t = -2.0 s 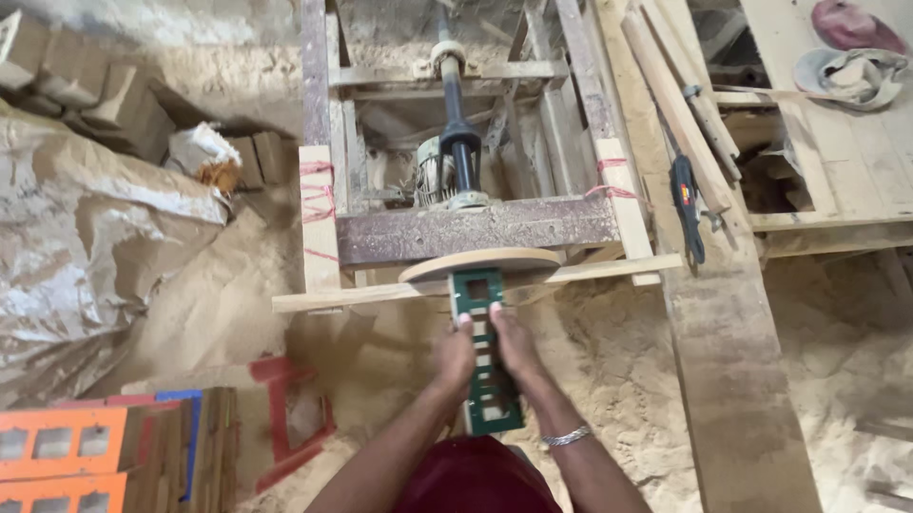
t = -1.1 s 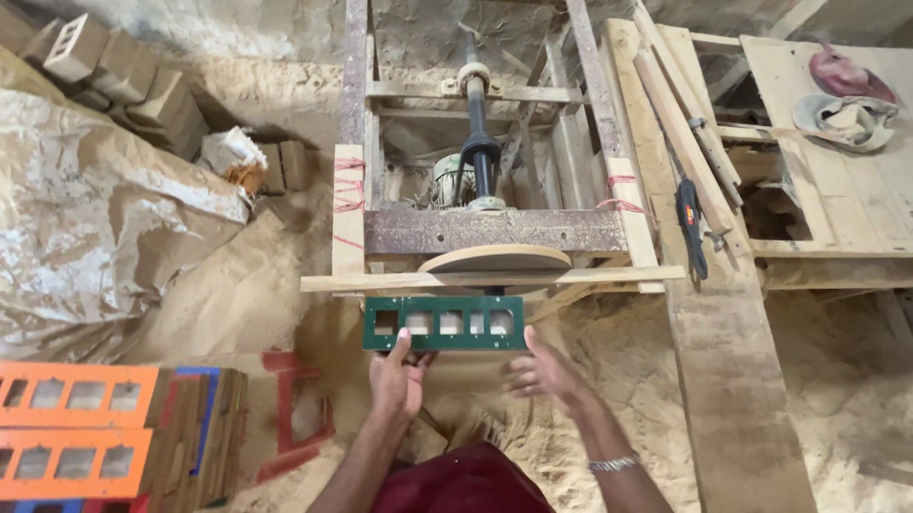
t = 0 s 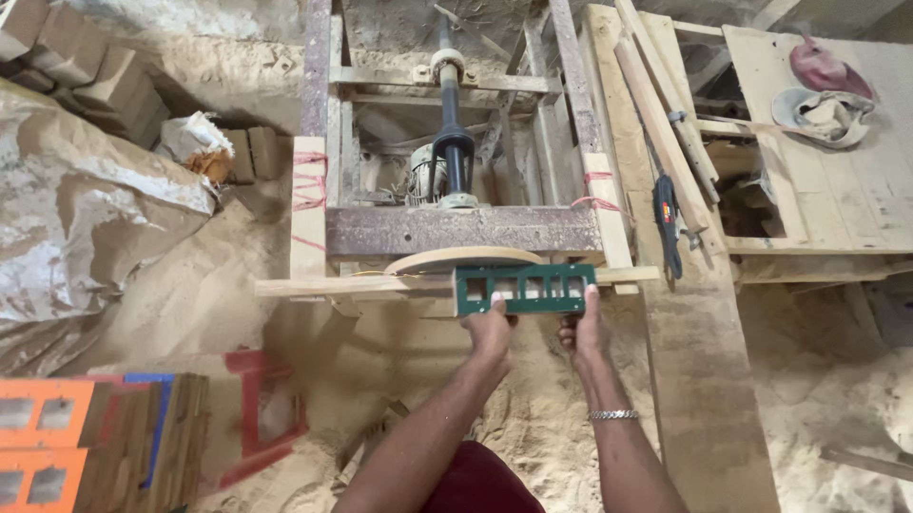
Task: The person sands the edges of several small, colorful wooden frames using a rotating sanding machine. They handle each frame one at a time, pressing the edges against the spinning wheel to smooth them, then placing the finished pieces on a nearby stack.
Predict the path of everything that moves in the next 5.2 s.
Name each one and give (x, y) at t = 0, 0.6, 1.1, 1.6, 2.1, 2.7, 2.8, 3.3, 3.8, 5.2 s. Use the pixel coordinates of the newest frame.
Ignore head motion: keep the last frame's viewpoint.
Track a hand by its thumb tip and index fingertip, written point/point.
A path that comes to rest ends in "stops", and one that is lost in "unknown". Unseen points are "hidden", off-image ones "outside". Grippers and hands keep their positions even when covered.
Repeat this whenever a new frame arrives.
green-faced wooden frame: (524, 289) (457, 398) (418, 355) (475, 351) (498, 374) (444, 389) (437, 379) (419, 282) (503, 282) (488, 312)
left hand: (500, 302)/(479, 311) (458, 401)/(457, 373) (400, 326)/(413, 331) (462, 325)/(466, 330) (508, 401)/(484, 375) (385, 445)/(397, 407) (377, 423)/(384, 394) (381, 284)/(391, 286) (472, 284)/(478, 287) (425, 306)/(443, 299)
right hand: (593, 286)/(568, 308) (483, 381)/(483, 354) (428, 319)/(412, 332) (491, 319)/(477, 329) (514, 400)/(536, 365) (520, 443)/(507, 400) (522, 398)/(507, 365) (480, 282)/(468, 291) (565, 275)/(547, 285) (540, 296)/(531, 305)

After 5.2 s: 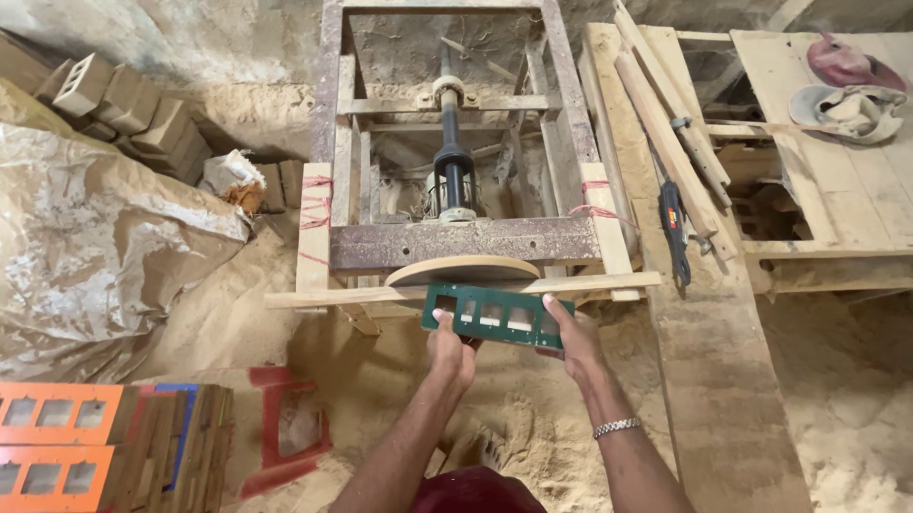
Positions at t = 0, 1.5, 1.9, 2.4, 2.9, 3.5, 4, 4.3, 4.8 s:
green-faced wooden frame: (498, 316) (436, 410) (430, 417) (425, 362) (382, 342) (460, 379) (484, 320) (459, 358) (410, 410)
left hand: (437, 310)/(456, 304) (424, 387)/(432, 359) (401, 422)/(400, 403) (394, 394)/(411, 393) (336, 339)/(329, 349) (405, 366)/(409, 359) (437, 311)/(458, 309) (433, 314)/(449, 328) (399, 387)/(405, 358)
right hand: (548, 299)/(541, 310) (466, 447)/(496, 398) (474, 377)/(468, 366) (452, 302)/(443, 319) (442, 309)/(429, 321) (511, 375)/(507, 381) (529, 308)/(527, 323) (502, 380)/(479, 397) (433, 377)/(439, 358)

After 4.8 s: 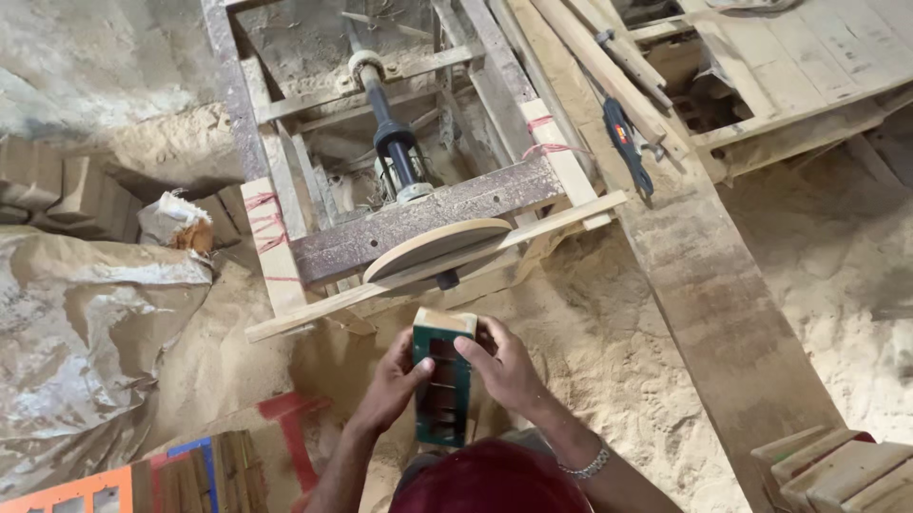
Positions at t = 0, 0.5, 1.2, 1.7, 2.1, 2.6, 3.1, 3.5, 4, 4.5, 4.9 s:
green-faced wooden frame: (444, 379) (438, 342) (406, 330) (443, 377) (440, 344) (411, 324) (522, 370) (734, 374) (765, 396) hidden hidden
left hand: (427, 361)/(424, 333) (410, 380)/(434, 376) (359, 349)/(361, 342) (406, 428)/(393, 400) (416, 381)/(437, 380) (371, 334)/(381, 347) (476, 397)/(472, 381) (656, 385)/(633, 364) (412, 409)/(402, 391) outside outside
right hand: (460, 341)/(460, 323) (457, 270)/(456, 286) (471, 295)/(464, 308) (503, 339)/(490, 319) (457, 270)/(472, 277) (463, 266)/(468, 285) (536, 362)/(573, 339) (645, 405)/(705, 377) (693, 437)/(728, 411) (493, 375)/(499, 339) (418, 468)/(409, 430)

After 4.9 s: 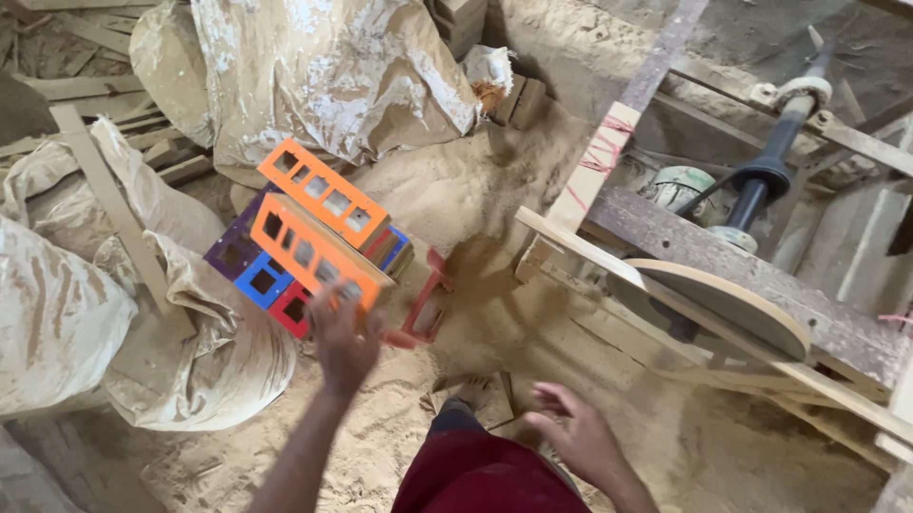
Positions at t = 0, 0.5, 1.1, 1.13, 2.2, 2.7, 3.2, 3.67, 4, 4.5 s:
orange-faced wooden frame: (320, 254) (621, 397) (645, 293) (642, 288) (843, 411) (697, 470) (631, 362) (724, 419) (790, 476) (619, 323)
left hand: (377, 312)/(362, 297) (551, 401)/(518, 363) (588, 274)/(588, 282) (583, 271)/(583, 278) (772, 391)/(764, 392) (689, 442)/(696, 410) (626, 311)/(629, 332) (712, 370)/(703, 380) (784, 432)/(776, 435) (568, 308)/(569, 295)
right hand: (527, 417)/(536, 381) (639, 457)/(629, 430) (714, 336)/(678, 339) (709, 331)/(673, 335) outside/(881, 460) (730, 434)/(728, 429) (662, 329)/(629, 327) (750, 391)/(713, 386) (817, 441)/(770, 429) (696, 388)/(659, 390)

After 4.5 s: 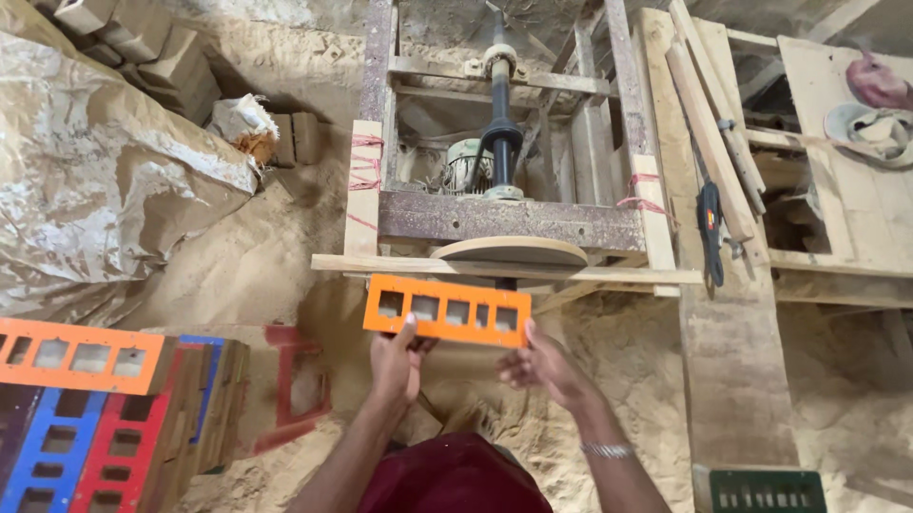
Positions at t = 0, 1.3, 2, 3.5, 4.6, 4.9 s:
orange-faced wooden frame: (448, 311) (631, 319) (481, 336) (546, 306) (474, 387) (469, 345)
left hand: (411, 320)/(408, 307) (573, 342)/(574, 343) (465, 297)/(480, 310) (504, 294)/(509, 290) (466, 361)/(457, 342) (412, 377)/(424, 375)
right hand: (531, 324)/(515, 340) (706, 317)/(691, 317) (498, 296)/(473, 308) (616, 307)/(585, 310) (524, 338)/(509, 331) (524, 300)/(508, 303)

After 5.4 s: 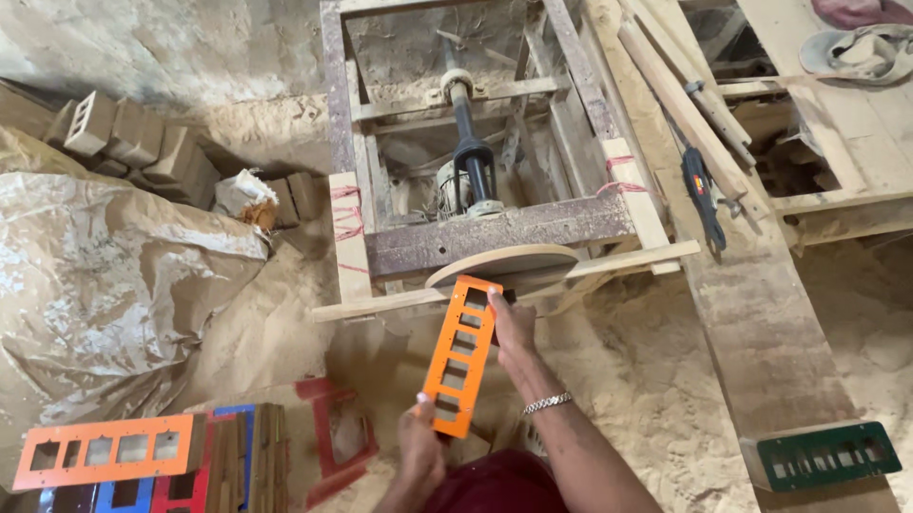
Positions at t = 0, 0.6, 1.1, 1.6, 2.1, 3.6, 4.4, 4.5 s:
orange-faced wooden frame: (461, 356) (464, 391) (531, 303) (497, 348) (473, 399) (489, 374) (751, 415) (749, 420)
left hand: (420, 397)/(443, 399) (404, 389)/(400, 369) (476, 301)/(487, 293) (458, 301)/(482, 310) (458, 382)/(455, 349) (448, 412)/(430, 385) (582, 419)/(570, 397) (545, 416)/(530, 399)
right hand: (491, 293)/(490, 312) (517, 386)/(508, 385) (578, 287)/(571, 299) (545, 368)/(521, 380) (490, 384)/(493, 354) (552, 349)/(534, 339) (778, 386)/(775, 399) (782, 386)/(796, 406)

